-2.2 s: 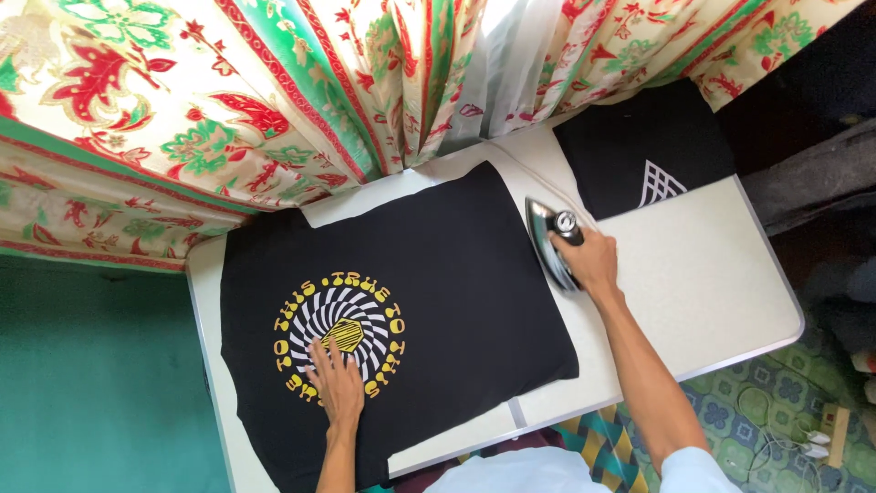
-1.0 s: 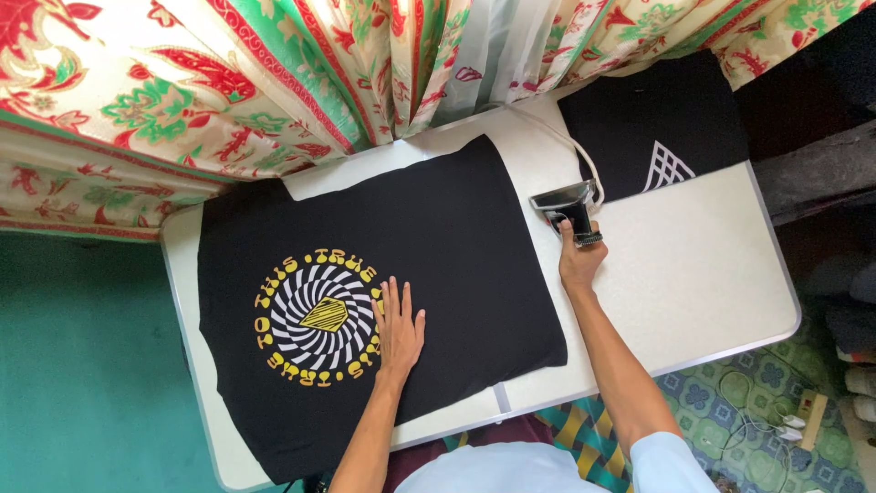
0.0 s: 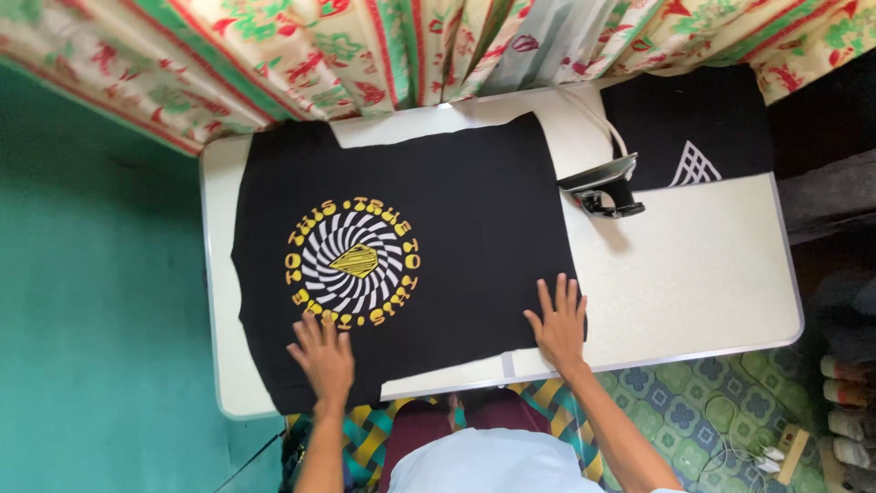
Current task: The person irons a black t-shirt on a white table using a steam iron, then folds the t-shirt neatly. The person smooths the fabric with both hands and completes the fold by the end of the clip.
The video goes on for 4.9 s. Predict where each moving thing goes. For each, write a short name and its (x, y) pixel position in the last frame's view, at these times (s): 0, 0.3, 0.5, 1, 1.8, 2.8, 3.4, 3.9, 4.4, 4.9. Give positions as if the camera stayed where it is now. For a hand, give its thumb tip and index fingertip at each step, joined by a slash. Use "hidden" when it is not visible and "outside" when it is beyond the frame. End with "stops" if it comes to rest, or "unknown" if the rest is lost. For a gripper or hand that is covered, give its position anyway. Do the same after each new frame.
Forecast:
left hand: (345, 334)/(329, 317) (381, 332)/(359, 308) (419, 339)/(407, 309) (308, 345)/(275, 331) (357, 331)/(341, 305) (297, 269)/(267, 253) (319, 199)/(304, 176) (279, 189)/(265, 167) (317, 226)/(302, 198) (376, 286)/(369, 260)
right hand: (525, 310)/(539, 280) (458, 325)/(467, 292) (448, 324)/(453, 291) (498, 311)/(513, 281) (478, 296)/(487, 265) (478, 220)/(489, 192) (470, 173)/(476, 149) (503, 133)/(513, 108) (462, 197)/(470, 171) (418, 271)/(420, 241)

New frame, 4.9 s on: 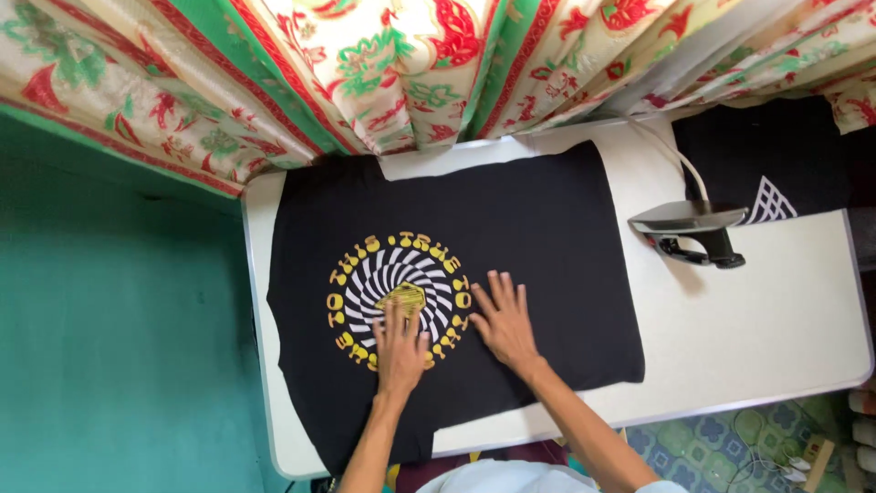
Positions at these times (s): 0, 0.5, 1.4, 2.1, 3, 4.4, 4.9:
left hand: (427, 332)/(417, 303) (368, 353)/(348, 328) (327, 360)/(302, 340) (344, 435)/(321, 414) (350, 440)/(347, 437) (303, 304)/(294, 293) (310, 386)/(303, 387)
right hand: (470, 315)/(473, 283) (532, 315)/(543, 285) (593, 295)/(609, 269) (625, 377)/(631, 357) (630, 378)/(627, 373) (504, 316)/(510, 300) (364, 284)/(359, 261)

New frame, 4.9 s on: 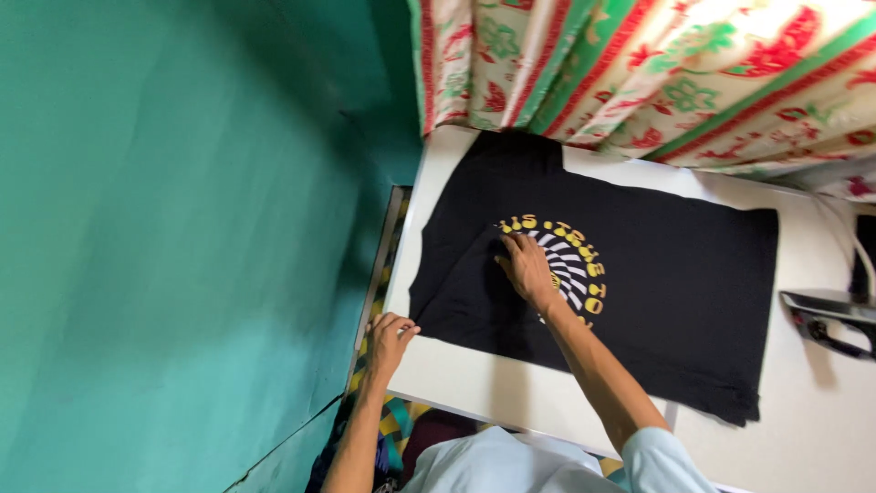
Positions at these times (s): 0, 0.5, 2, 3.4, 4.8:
left hand: (420, 328)/(413, 326) (414, 331)/(409, 327) (420, 318)/(406, 321) (465, 320)/(461, 287) (536, 322)/(530, 315)
right hand: (497, 260)/(501, 238) (494, 233)/(497, 223) (550, 250)/(552, 249) (649, 339)/(658, 336) (731, 376)/(732, 383)

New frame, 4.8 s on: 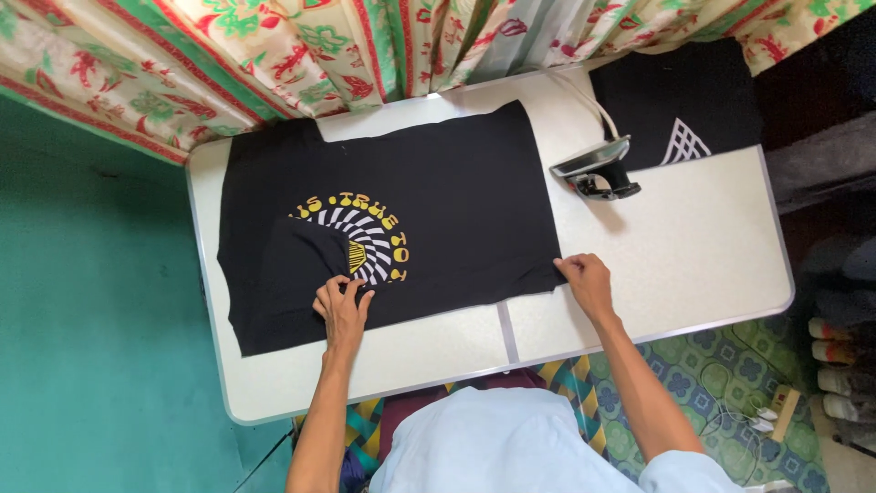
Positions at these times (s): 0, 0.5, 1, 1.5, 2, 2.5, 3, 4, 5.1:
left hand: (371, 293)/(362, 290) (372, 294)/(368, 291) (369, 297)/(367, 298) (360, 299)/(354, 290) (379, 320)/(359, 294) (326, 336)/(293, 321) (312, 341)/(265, 330) (393, 303)/(392, 291) (411, 289)/(400, 279)
right hand: (555, 259)/(564, 264) (545, 252)/(555, 243) (562, 275)/(564, 264) (567, 254)/(574, 244) (552, 295)/(560, 295) (556, 283)/(566, 287) (540, 261)/(545, 253) (552, 266)/(564, 266) (553, 255)/(558, 247)

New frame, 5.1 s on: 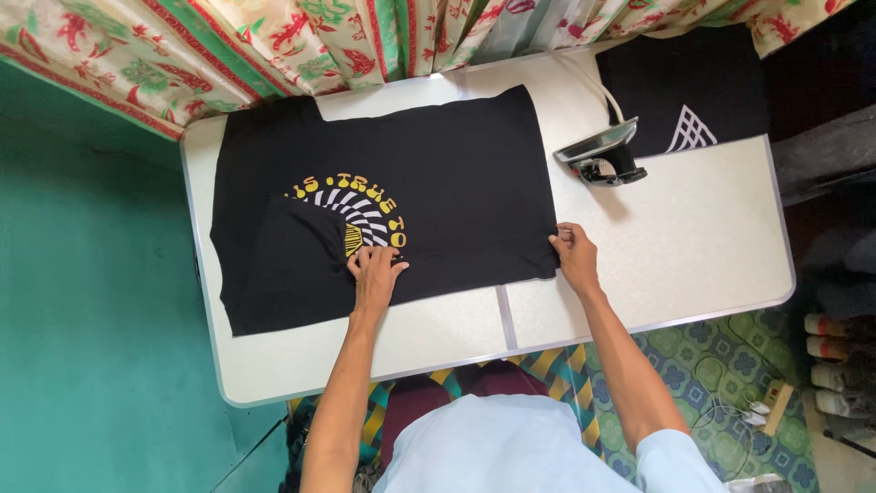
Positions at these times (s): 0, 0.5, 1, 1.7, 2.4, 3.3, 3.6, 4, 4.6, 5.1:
left hand: (407, 265)/(396, 256) (396, 273)/(377, 254) (408, 291)/(397, 259) (418, 288)/(404, 259) (418, 289)/(404, 258) (404, 265)/(393, 254) (354, 296)/(343, 282) (323, 305)/(276, 296) (358, 290)/(335, 274) (352, 304)/(305, 290)
right hand: (551, 235)/(556, 227) (564, 256)/(574, 243) (545, 249)/(552, 256) (541, 240)/(557, 236) (555, 227)/(562, 225) (557, 229)/(570, 224) (547, 277)/(556, 273) (560, 267)/(563, 266) (543, 244)/(551, 244) (554, 235)/(559, 236)

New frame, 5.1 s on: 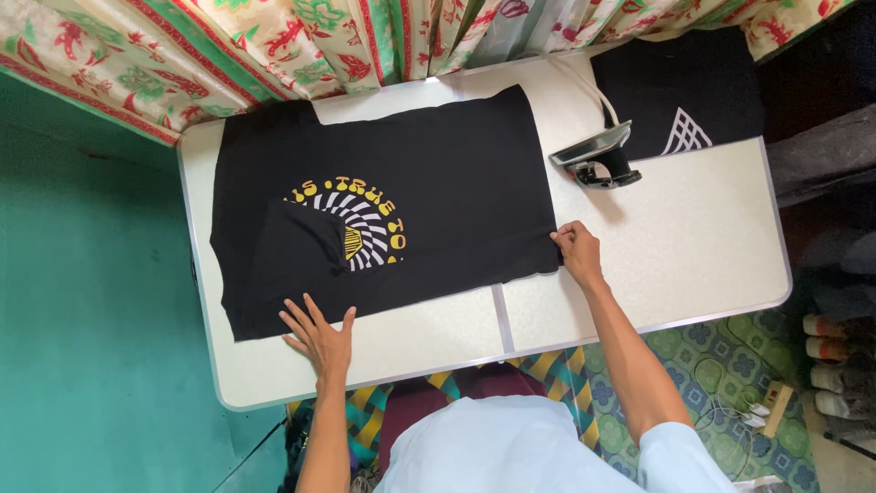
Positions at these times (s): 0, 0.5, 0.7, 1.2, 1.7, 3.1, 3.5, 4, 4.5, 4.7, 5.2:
left hand: (352, 308)/(305, 296) (319, 320)/(274, 314) (301, 319)/(258, 316) (298, 317)/(255, 310) (337, 313)/(314, 297) (388, 269)/(383, 268) (425, 290)/(418, 263) (404, 294)/(386, 267) (281, 334)/(244, 330) (284, 323)/(261, 306) (252, 337)/(229, 323)
right hand: (553, 236)/(558, 237) (548, 283)/(556, 274) (547, 277)/(552, 269) (568, 263)/(568, 262) (567, 262)/(569, 259) (547, 231)/(550, 230) (472, 284)/(472, 255) (474, 271)/(483, 239) (510, 263)/(529, 233) (474, 271)/(482, 238) (487, 243)/(516, 219)

